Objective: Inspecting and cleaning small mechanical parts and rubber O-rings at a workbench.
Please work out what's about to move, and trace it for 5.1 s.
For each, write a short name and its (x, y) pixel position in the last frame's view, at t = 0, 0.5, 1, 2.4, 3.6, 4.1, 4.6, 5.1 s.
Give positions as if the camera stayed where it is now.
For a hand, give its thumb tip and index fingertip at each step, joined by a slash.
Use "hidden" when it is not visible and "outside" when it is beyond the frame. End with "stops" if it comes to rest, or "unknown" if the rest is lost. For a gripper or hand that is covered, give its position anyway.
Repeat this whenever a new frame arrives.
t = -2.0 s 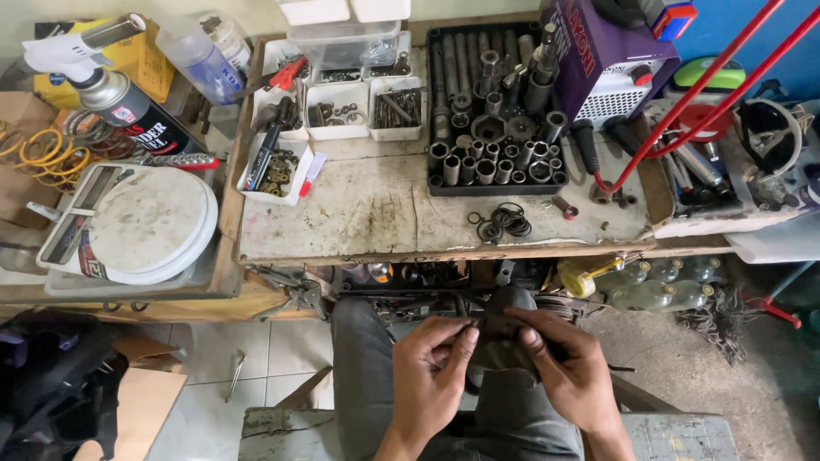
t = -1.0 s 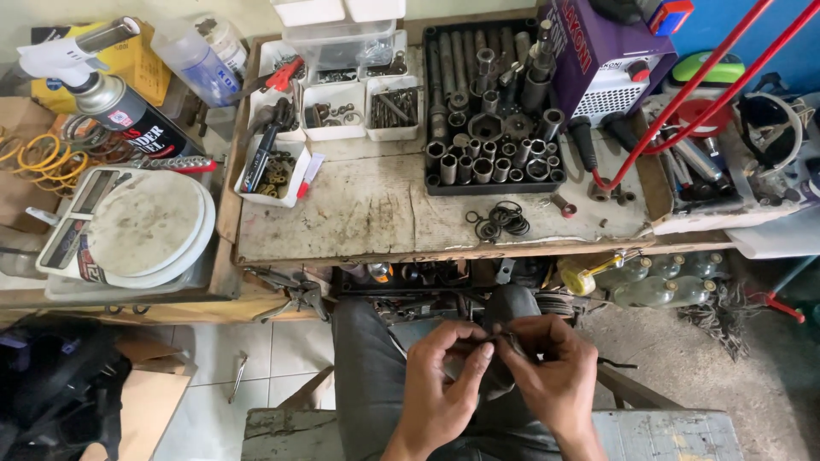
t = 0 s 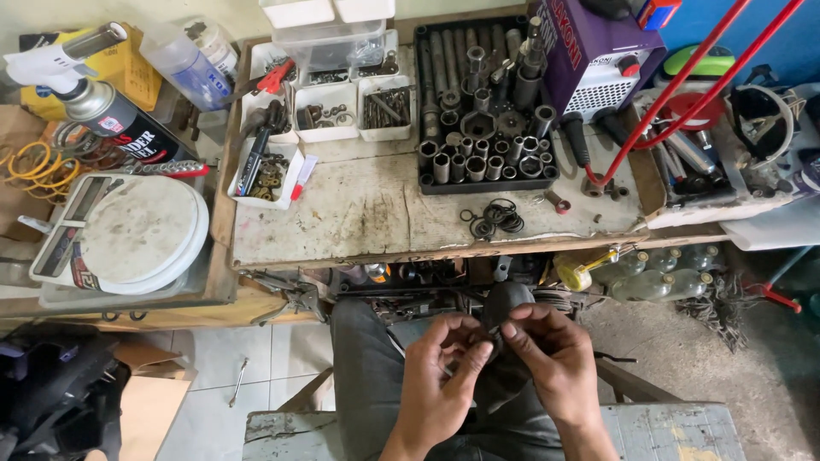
dark gray cleaning rag: (510, 356) (497, 351) (484, 362) (500, 362) (500, 378) (502, 373) (502, 370) (506, 358)
thin black rubber O-ring: (493, 334) (481, 330) (475, 330) (487, 335) stops
left hand: (490, 349)/(485, 330) (480, 345)/(477, 329) (470, 336)/(474, 331) (484, 355)/(486, 342) (482, 343)/(487, 341) (479, 345)/(481, 332) (472, 356)/(479, 334) (488, 358)/(494, 345)
right hand: (509, 333)/(510, 318) (487, 344)/(479, 326) (496, 344)/(480, 328) (502, 345)/(496, 333) (500, 357)/(495, 343) (505, 345)/(504, 317) (505, 347)/(505, 313) (494, 341)/(492, 330)

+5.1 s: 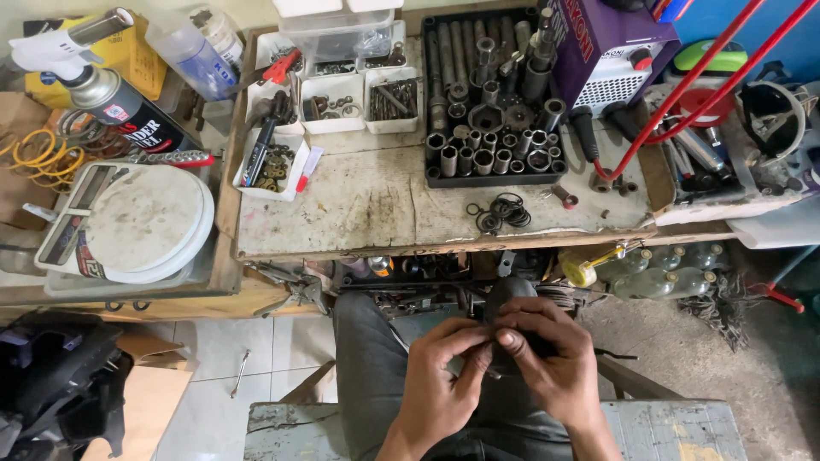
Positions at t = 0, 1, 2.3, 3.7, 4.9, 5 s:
dark gray cleaning rag: (510, 353) (500, 366) stops
left hand: (492, 352)/(499, 340) (483, 340)/(485, 327) (483, 344)/(480, 332) (486, 343)/(485, 335) (486, 340)/(488, 329) (482, 337)/(486, 328)

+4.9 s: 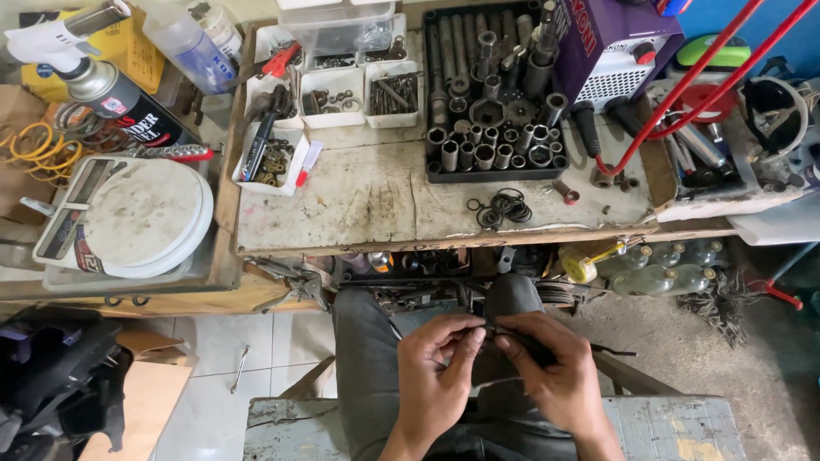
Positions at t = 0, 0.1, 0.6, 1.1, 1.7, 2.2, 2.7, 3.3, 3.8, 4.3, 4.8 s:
left hand: (484, 337)/(485, 326) (480, 334)/(484, 324) (484, 339)/(483, 326) (486, 344)/(486, 328) (476, 346)/(479, 324) (472, 344)/(469, 316) (473, 336)/(469, 331) (475, 343)/(469, 315) (475, 344)/(470, 320) (479, 339)/(470, 329) (483, 340)/(478, 339)

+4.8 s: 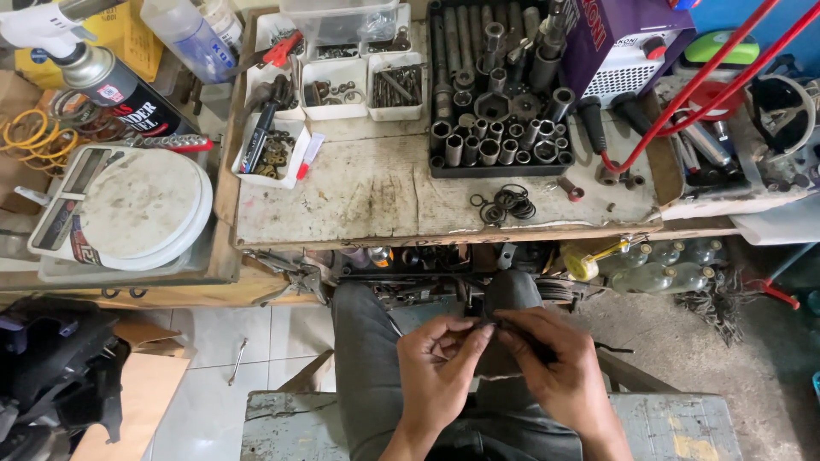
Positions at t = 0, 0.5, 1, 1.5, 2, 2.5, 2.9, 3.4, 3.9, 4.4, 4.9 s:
dark gray cleaning rag: (502, 351) (509, 344) (508, 353) (524, 358) (557, 342) (556, 324) (553, 323) (556, 323) (539, 327) (533, 352) (542, 338)
thin black rubber O-ring: (493, 323) (488, 324) (495, 324) (457, 290) outside outside outside outside stops
left hand: (487, 334)/(482, 333) (483, 332)/(482, 320) (490, 337)/(491, 327) (450, 290)/(449, 287) outside outside outside outside (472, 161)/(467, 165) (494, 207)/(495, 191) (487, 208)/(486, 199)
right hand: (507, 339)/(498, 317) (490, 344)/(492, 304) (511, 333)/(506, 323) (532, 327)/(529, 326) (539, 333)/(539, 330) (540, 311)/(541, 308) (536, 309)/(538, 307) (541, 307)/(543, 307) (544, 309)/(540, 295) (538, 328)/(531, 316) (542, 329)/(548, 296)

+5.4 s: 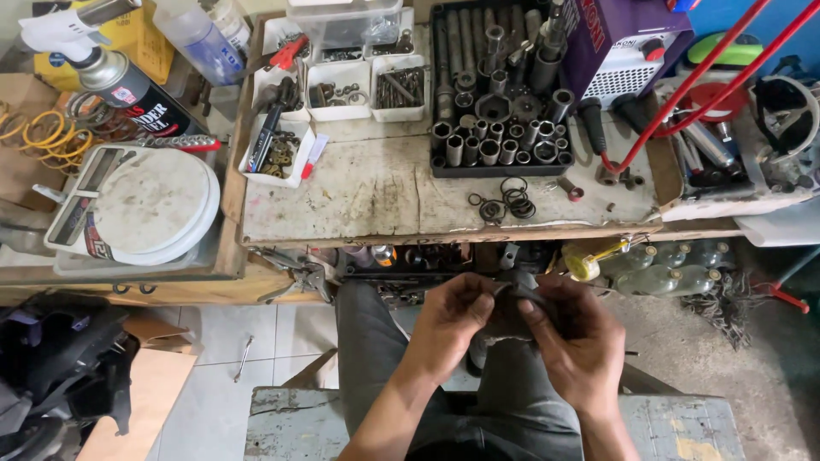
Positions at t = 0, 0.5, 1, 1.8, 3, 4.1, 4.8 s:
dark gray cleaning rag: (510, 314) (507, 330) (506, 329) (511, 330) (523, 337) (518, 339) (505, 339)
thin black rubber O-ring: hidden hidden hidden hidden hidden (354, 136) (397, 203)
black oval flange gasket: (489, 292) (486, 312) (488, 311) (493, 315) hidden (352, 143) (396, 215)
small white plastic tub: hidden hidden hidden hidden hidden (355, 125) (402, 199)
left hand: (493, 303)/(498, 297) (482, 335)/(501, 303) (477, 338)/(501, 306) (495, 336)/(501, 316) (313, 38)/(308, 42) (349, 164)/(356, 145) (429, 237)/(421, 220)
right hand: (527, 313)/(539, 287) (507, 329)/(512, 317) (515, 327)/(511, 313) (518, 322)/(514, 301) (559, 327)/(557, 315) (549, 330)/(543, 318) (536, 334)/(534, 319)

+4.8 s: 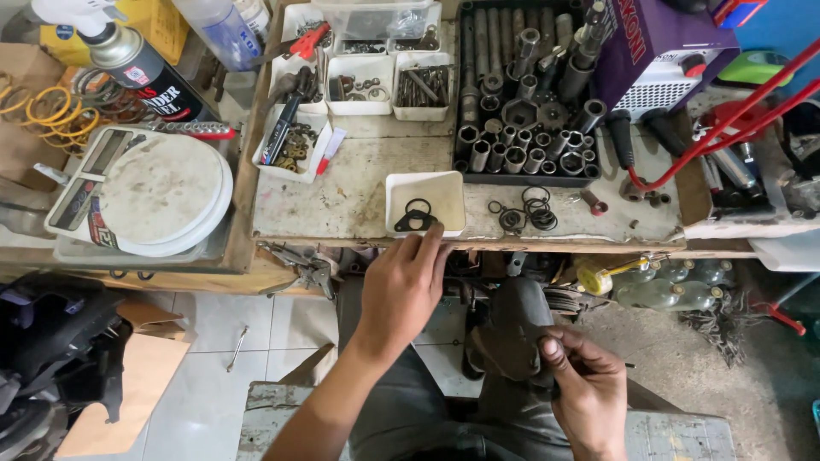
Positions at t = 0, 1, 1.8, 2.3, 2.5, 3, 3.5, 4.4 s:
dark gray cleaning rag: (515, 351) (526, 352) (517, 370) (511, 367) (513, 365) (514, 359) (511, 366) (512, 369)
left hand: (446, 243)/(440, 225) (488, 358)/(496, 347) (492, 368)/(479, 301) (498, 368)/(496, 316) (496, 367)/(490, 309) (499, 372)/(503, 313) (498, 379)/(502, 331) (482, 370)/(501, 326)
right hand: (547, 348)/(546, 333) (536, 341)/(541, 331) (511, 371)/(510, 359) (518, 357)/(518, 347) (515, 354)/(506, 339) (515, 351)/(513, 333) (510, 353)/(505, 349) (504, 370)/(500, 357)

